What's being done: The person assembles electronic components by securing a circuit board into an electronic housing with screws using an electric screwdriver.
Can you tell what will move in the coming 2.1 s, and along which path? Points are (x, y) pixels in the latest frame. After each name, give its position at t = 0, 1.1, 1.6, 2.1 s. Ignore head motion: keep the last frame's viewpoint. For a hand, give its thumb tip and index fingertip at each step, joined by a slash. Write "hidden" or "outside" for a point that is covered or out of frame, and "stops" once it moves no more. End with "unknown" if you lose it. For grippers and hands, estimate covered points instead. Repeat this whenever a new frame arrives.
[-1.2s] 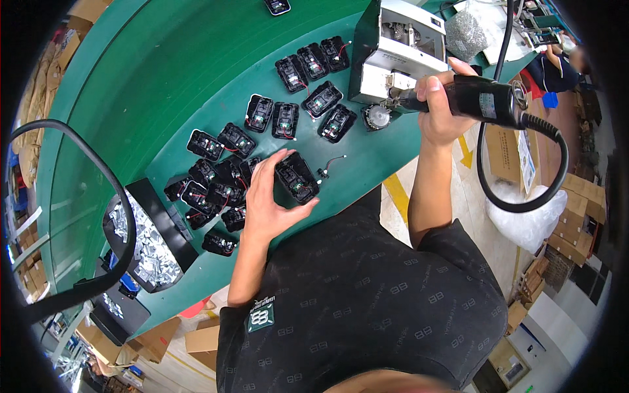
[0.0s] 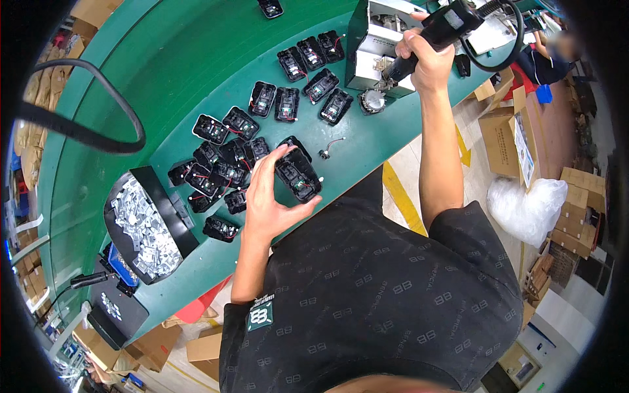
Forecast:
black electric screwdriver: (434, 36) (440, 187) (432, 185) (434, 154)
black plastic housing with circuit board: (298, 175) (314, 166) (315, 165) (328, 165)
left hand: (314, 197)/(285, 146) (332, 185)/(306, 137) (331, 185)/(310, 134) (331, 187)/(326, 136)
right hand: (409, 35)/(413, 16) (398, 210)/(440, 165) (371, 205)/(404, 172) (392, 179)/(416, 132)

